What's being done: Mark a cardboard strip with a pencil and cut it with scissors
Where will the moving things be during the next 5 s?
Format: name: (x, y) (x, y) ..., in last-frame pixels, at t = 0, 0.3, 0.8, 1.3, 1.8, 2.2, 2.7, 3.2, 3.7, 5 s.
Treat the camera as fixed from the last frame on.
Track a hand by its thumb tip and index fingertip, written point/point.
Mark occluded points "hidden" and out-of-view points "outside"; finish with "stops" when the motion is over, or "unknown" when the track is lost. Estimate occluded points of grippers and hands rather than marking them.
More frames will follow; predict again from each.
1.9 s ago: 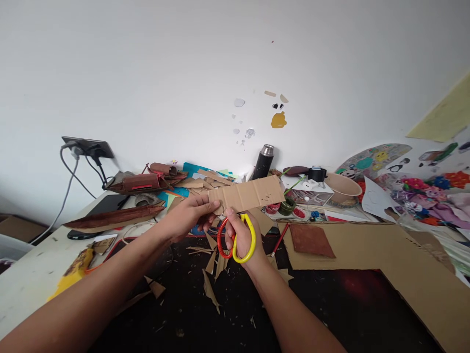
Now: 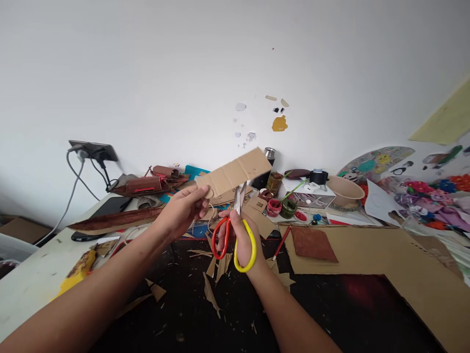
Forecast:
brown cardboard strip: (234, 175) (249, 193) (228, 189) (203, 172) (208, 170) (211, 177) (211, 175) (212, 178) (212, 184) (244, 189)
scissors with red and yellow handles: (236, 222) (245, 223) (241, 222) (230, 226) (227, 230) (225, 231) (231, 230) (232, 231) (231, 230) (249, 220)
left hand: (213, 186)/(204, 198) (229, 211)/(221, 225) (217, 200)/(211, 206) (207, 185)/(207, 185) (210, 187)/(209, 188) (211, 195)/(209, 200) (220, 196)/(215, 201) (226, 200)/(218, 205) (227, 203)/(219, 208) (232, 215)/(225, 225)
right hand: (233, 208)/(220, 216) (242, 203)/(235, 214) (234, 206)/(228, 217) (219, 216)/(216, 229) (214, 221)/(213, 232) (211, 224)/(212, 233) (219, 217)/(219, 231) (219, 216)/(217, 229) (220, 215)/(217, 229) (243, 202)/(243, 219)

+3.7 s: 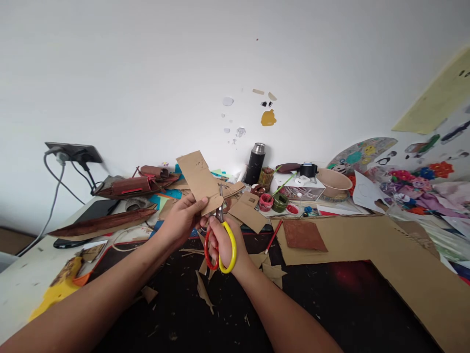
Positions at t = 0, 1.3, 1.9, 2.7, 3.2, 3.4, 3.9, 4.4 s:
brown cardboard strip: (200, 181) (233, 185) (239, 191) (239, 192) (231, 194) (226, 193) (175, 163) (203, 162)
scissors with red and yellow handles: (221, 227) (239, 216) (234, 218) (233, 220) (230, 222) (230, 222) (222, 221) (217, 223)
left hand: (215, 200)/(209, 205) (220, 212)/(214, 222) (215, 199)/(204, 214) (213, 199)/(202, 213) (203, 192)/(201, 202) (208, 205)/(204, 211) (194, 184)/(192, 185) (185, 174)/(190, 177)
right hand: (209, 213)/(207, 227) (231, 198)/(233, 215) (226, 200)/(231, 221) (224, 202)/(229, 226) (216, 207)/(226, 226) (218, 205)/(225, 223) (211, 209)/(204, 218) (210, 211)/(200, 219)

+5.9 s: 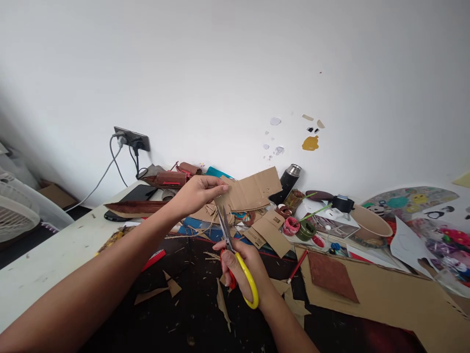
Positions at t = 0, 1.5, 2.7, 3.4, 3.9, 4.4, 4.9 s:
brown cardboard strip: (249, 191) (251, 199) (249, 199) (250, 204) (249, 205) (250, 203) (250, 200)
left hand: (230, 186)/(228, 195) (234, 193)/(232, 201) (233, 193)/(229, 202) (233, 195)/(231, 203) (233, 197)/(231, 203) (234, 196)/(229, 205) (233, 193)/(229, 201)
right hand: (220, 249)/(212, 250) (218, 249)/(216, 257) (216, 252)/(215, 256) (214, 254)/(215, 257) (216, 251)/(219, 260) (215, 254)/(223, 260) (221, 250)/(228, 260)

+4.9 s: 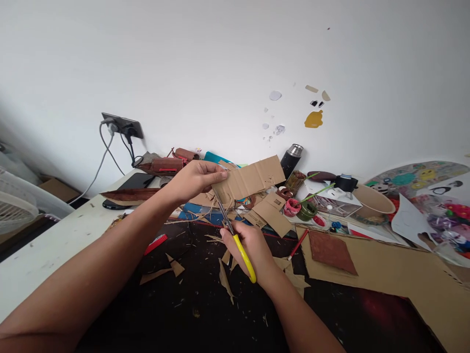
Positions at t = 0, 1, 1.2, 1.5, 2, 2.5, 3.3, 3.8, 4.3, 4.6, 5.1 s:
brown cardboard strip: (248, 181) (249, 163) (235, 149) (234, 147) (238, 154) (250, 179) (259, 184) (271, 192) (264, 183) (264, 186) (264, 190)
scissors with red and yellow handles: (232, 233) (232, 235) (222, 242) (231, 234) (236, 230) (240, 229) (244, 226) stops
left hand: (230, 175)/(226, 184) (230, 167)/(224, 173) (218, 156)/(210, 164) (215, 155)/(207, 162) (219, 157)/(213, 165) (232, 175)/(227, 182) (239, 176)/(231, 184) (241, 187)/(226, 199) (239, 185)/(227, 196) (240, 186)/(225, 197) (240, 191)/(225, 198)
right hand: (221, 232)/(228, 242) (223, 233)/(213, 236) (210, 252)/(207, 246) (222, 238)/(211, 232) (226, 224)/(220, 231) (229, 220)/(224, 229) (234, 216)/(231, 230) (233, 216)/(235, 230) (234, 215)/(231, 229) (234, 215)/(229, 226) (234, 215)/(232, 231)

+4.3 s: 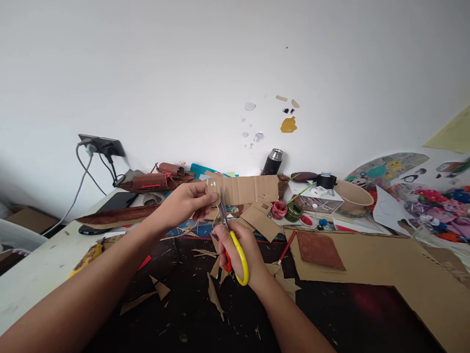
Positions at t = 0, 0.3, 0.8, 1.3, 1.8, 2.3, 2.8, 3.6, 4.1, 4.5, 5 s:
brown cardboard strip: (243, 190) (243, 193) (244, 197) (247, 198) (249, 199) (248, 198) (249, 195) stops
left hand: (219, 195)/(208, 208) (220, 196)/(206, 208) (220, 201)/(206, 209) (223, 200)/(209, 213) (223, 198)/(210, 213) (225, 198)/(213, 212) (227, 198)/(217, 213) (224, 197)/(211, 211) (222, 196)/(213, 209) (220, 194)/(210, 208) (221, 194)/(210, 206)

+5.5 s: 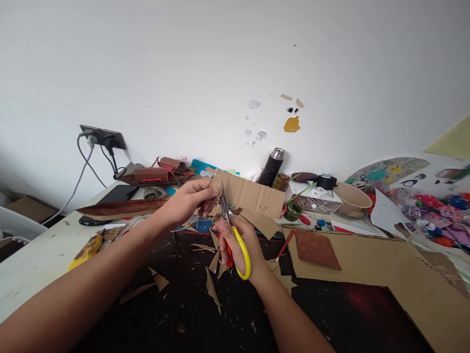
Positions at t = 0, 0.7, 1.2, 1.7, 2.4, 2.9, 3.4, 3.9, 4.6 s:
brown cardboard strip: (248, 195) (250, 195) (249, 195) (248, 196) (247, 198) (248, 200) (248, 206) (249, 206) (249, 211)
left hand: (221, 189)/(209, 202) (228, 193)/(221, 207) (228, 195)/(222, 209) (224, 195)/(216, 207) (221, 188)/(211, 200) (222, 189)/(212, 202) (225, 194)/(214, 207) (231, 198)/(217, 210) (232, 200)/(216, 212)

